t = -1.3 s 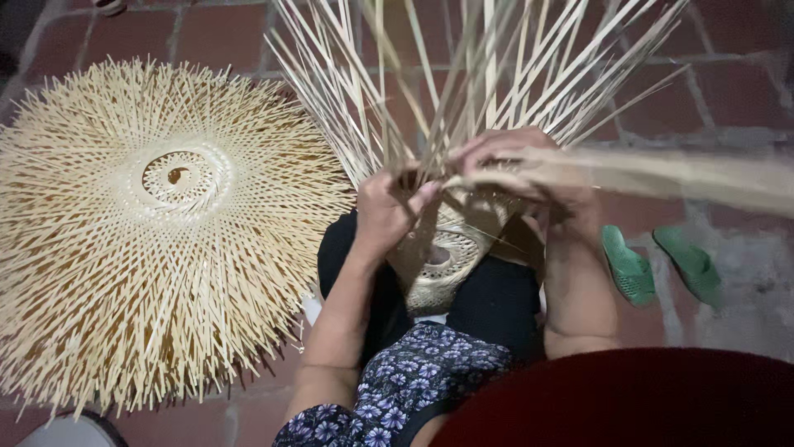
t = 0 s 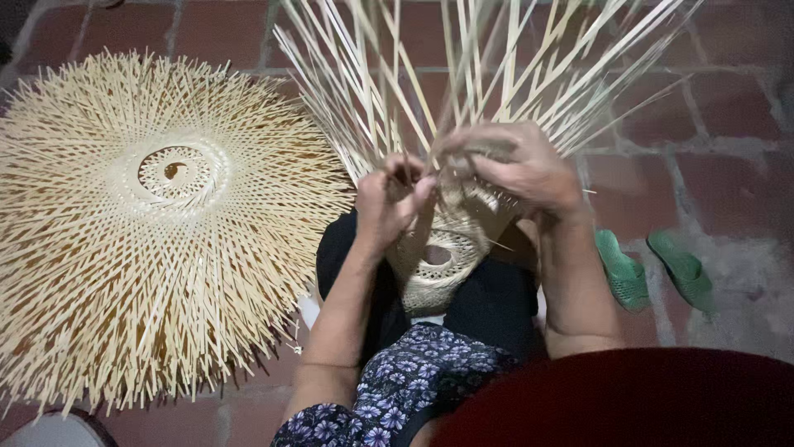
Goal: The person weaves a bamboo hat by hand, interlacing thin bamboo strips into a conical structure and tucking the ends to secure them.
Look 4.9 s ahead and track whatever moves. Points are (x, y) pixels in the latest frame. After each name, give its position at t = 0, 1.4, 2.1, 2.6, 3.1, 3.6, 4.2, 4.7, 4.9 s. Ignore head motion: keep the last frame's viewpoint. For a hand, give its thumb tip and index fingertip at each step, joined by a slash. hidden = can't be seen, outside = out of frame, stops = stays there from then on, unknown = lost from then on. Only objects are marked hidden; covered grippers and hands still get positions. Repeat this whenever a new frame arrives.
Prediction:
left hand: (434, 179)/(427, 173) (385, 202)/(399, 192) (414, 208)/(409, 192) (427, 181)/(416, 174) (422, 205)/(417, 193) (414, 201)/(407, 195) (396, 225)/(396, 202) (415, 185)/(407, 177) (396, 198)/(392, 173)
right hand: (460, 165)/(448, 145) (413, 177)/(416, 153) (424, 178)/(421, 159) (466, 194)/(453, 186) (420, 141)/(424, 131) (417, 142)/(423, 130) (403, 177)/(398, 155) (435, 169)/(418, 148) (422, 145)/(419, 104)

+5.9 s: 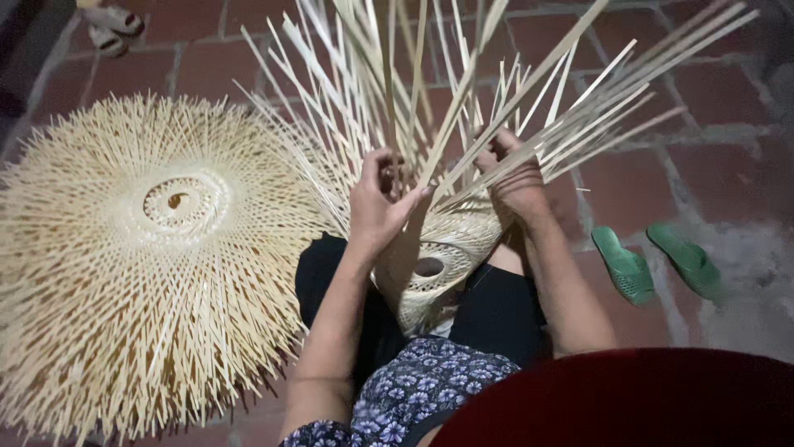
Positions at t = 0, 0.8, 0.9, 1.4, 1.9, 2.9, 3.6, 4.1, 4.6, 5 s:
left hand: (429, 190)/(397, 158) (457, 207)/(443, 176) (452, 206)/(444, 185) (442, 210)/(443, 192) (456, 188)/(449, 175) (436, 206)/(435, 191) (432, 206)/(428, 193) (421, 199)/(415, 195) (440, 184)/(431, 180) (417, 204)/(410, 199)
right hand: (470, 146)/(466, 138) (469, 147)/(476, 149) (469, 156)/(479, 157) (443, 175)/(454, 176) (505, 200)/(495, 178) (455, 185)/(456, 173) (440, 140)/(456, 84) (432, 181)/(433, 163) (508, 192)/(473, 181) (428, 144)/(431, 133)

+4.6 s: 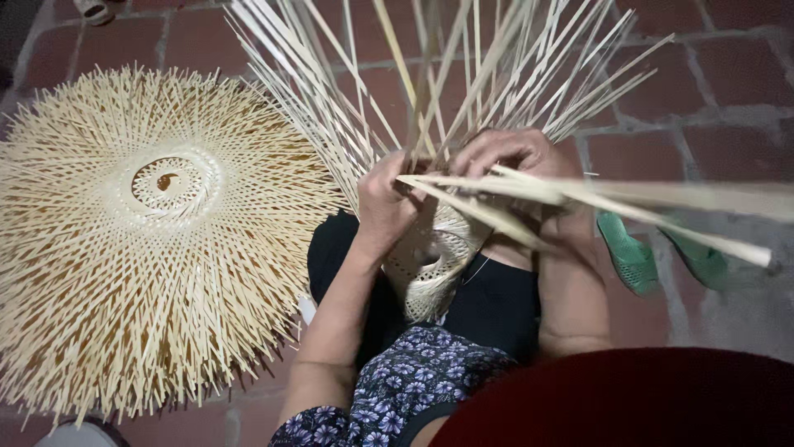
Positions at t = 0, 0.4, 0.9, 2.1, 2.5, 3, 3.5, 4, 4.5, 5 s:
partly woven bamboo hat with long loose strips: (437, 209) (433, 208) (430, 209) (425, 209) (421, 208) (414, 207) stops
left hand: (439, 172)/(430, 167) (414, 194)/(407, 188) (413, 195)/(412, 191) (405, 195)/(401, 192) (412, 179)/(406, 172) (384, 179)/(340, 142) (407, 193)/(380, 170) (371, 199)/(376, 193) (397, 191)/(389, 181) (389, 200)/(381, 190)
right hand: (512, 185)/(474, 171) (427, 127)/(431, 116) (407, 175)/(412, 158) (394, 161)/(396, 142) (479, 205)/(448, 186) (420, 132)/(407, 121) (408, 135)/(414, 131) (387, 177)/(383, 153) (416, 160)/(400, 135) (397, 136)/(401, 112)

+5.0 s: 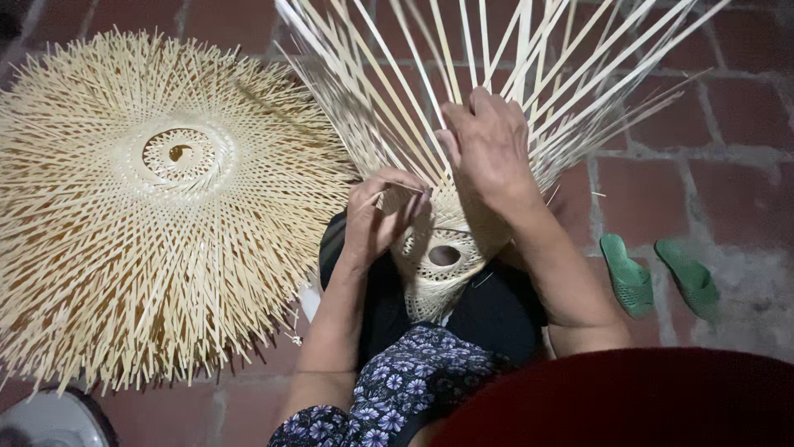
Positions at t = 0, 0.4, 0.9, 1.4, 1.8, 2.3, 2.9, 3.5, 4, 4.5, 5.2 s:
partly woven bamboo hat with long loose strips: (449, 206) (448, 205) (446, 204) (442, 201) (443, 203) (442, 205) stops
left hand: (425, 192)/(419, 182) (421, 203)/(426, 190) (431, 179)/(424, 169) (411, 168)/(376, 134) (434, 186)/(408, 164) (393, 191)/(401, 187) (409, 190)/(413, 183) (411, 190)/(401, 177) (405, 194)/(401, 186) (397, 194)/(401, 187) (413, 178)/(410, 170)
right hand: (440, 129)/(448, 106) (416, 169)/(419, 141) (461, 165)/(445, 151) (449, 120)/(448, 120) (444, 127)/(441, 121) (412, 169)/(415, 152) (426, 126)/(424, 89) (406, 161)/(404, 143) (399, 166)/(404, 146) (408, 133)/(414, 140) (449, 183)/(430, 166)

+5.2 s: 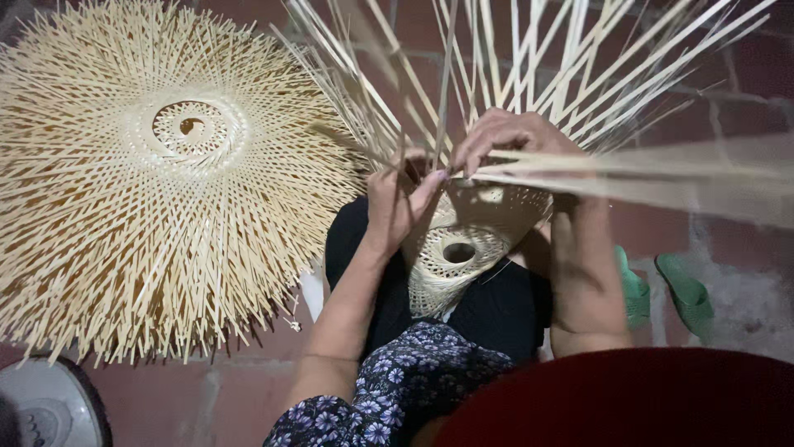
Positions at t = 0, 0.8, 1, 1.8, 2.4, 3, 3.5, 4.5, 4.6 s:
partly woven bamboo hat with long loose strips: (464, 202) (470, 188) (487, 199) (506, 208) (517, 216) (526, 235) (526, 266) stops
left hand: (439, 174)/(436, 166) (417, 152)/(413, 156) (460, 158)/(455, 159) (503, 190)/(504, 176) (520, 215)/(525, 170) (508, 215)/(520, 187) (520, 249)/(536, 225) (521, 234)/(517, 216) (523, 229)/(518, 205)
right hand: (486, 182)/(466, 163) (508, 111)/(504, 99) (552, 130)/(555, 123) (555, 146)/(549, 131) (564, 150)/(574, 144) (536, 185)/(536, 184) (570, 193)/(575, 173) (590, 263)/(579, 246) (608, 276)/(596, 256)

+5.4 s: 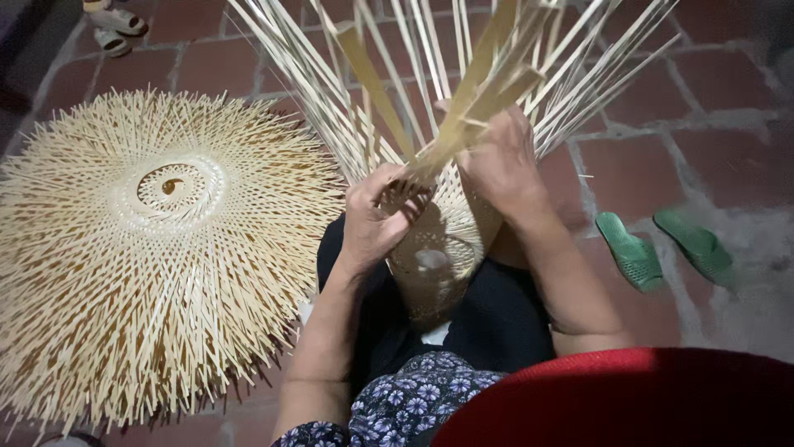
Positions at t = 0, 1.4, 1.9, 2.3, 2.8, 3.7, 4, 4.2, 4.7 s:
partly woven bamboo hat with long loose strips: (440, 209) (434, 211) (429, 210) (429, 212) (427, 213) (423, 211) (418, 211) (424, 212) (427, 210)
left hand: (421, 196)/(415, 183) (409, 204)/(402, 187) (400, 198)/(394, 185) (400, 200)/(398, 188) (413, 182)/(406, 168) (388, 189)/(370, 183) (407, 202)/(387, 175) (395, 206)/(385, 193) (402, 186)/(394, 178)
right hand: (446, 126)/(445, 102) (421, 134)/(425, 124) (437, 148)/(437, 143) (427, 172)/(422, 166) (472, 204)/(459, 193) (414, 126)/(423, 118) (413, 162)/(415, 147) (398, 171)/(399, 156) (428, 144)/(421, 130)

